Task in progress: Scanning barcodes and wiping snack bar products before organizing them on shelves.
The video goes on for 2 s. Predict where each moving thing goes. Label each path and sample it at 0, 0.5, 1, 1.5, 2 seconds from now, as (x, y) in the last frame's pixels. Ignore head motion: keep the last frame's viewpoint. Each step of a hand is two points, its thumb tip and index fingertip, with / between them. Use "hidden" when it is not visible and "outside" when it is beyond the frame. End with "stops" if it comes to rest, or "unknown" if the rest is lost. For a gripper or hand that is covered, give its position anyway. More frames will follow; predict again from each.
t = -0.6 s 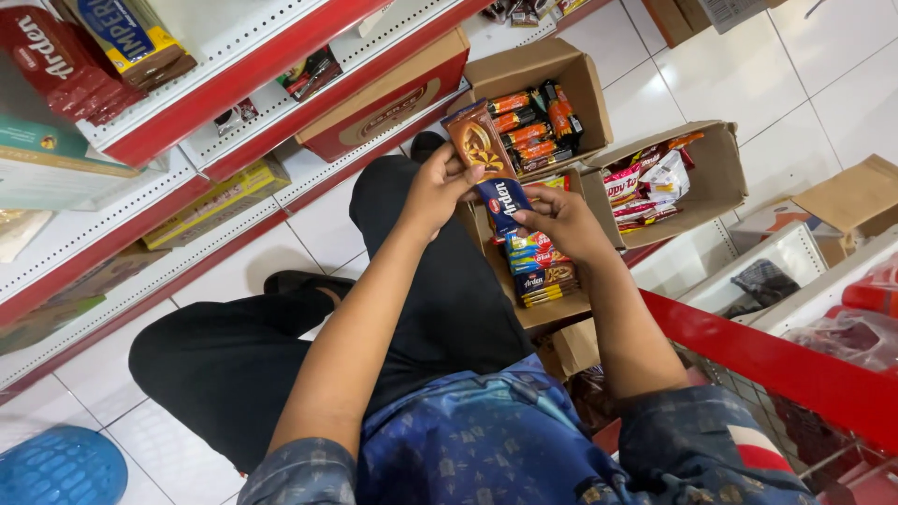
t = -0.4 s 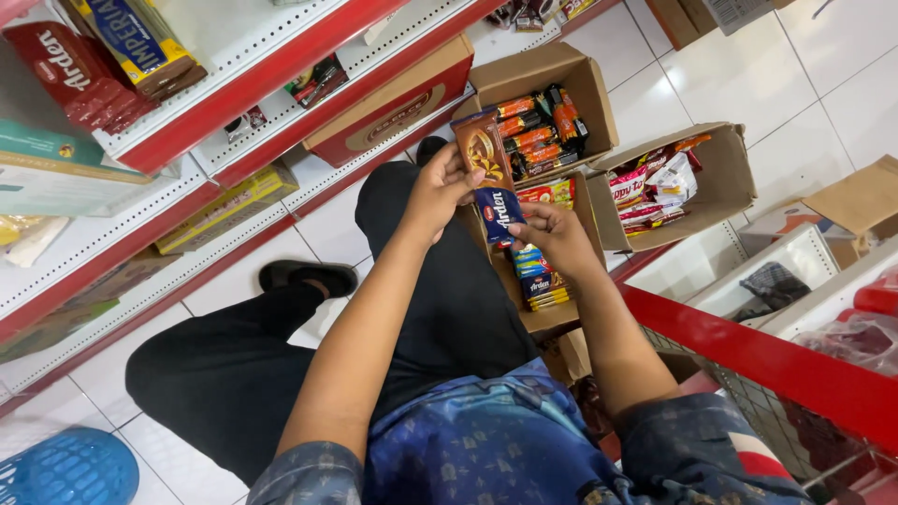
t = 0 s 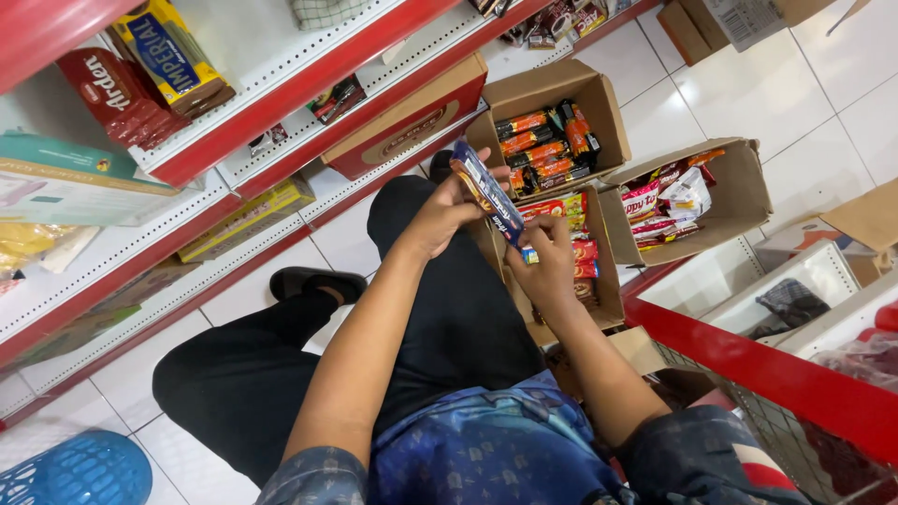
blue and brown Arden snack bar: (487, 192) (446, 188) (368, 139) (251, 22) (265, 3)
grey checked cloth: (331, 11) (331, 11) (331, 11) outside outside
left hand: (486, 211)/(489, 153) (450, 211)/(460, 167) (375, 147)/(351, 118) (321, 81)/(283, 29) (339, 58)/(285, 3)
right hand: (512, 247)/(522, 242) (487, 239)/(507, 216) (398, 182)/(402, 145) (301, 8)/(316, 6) (357, 8)/outside

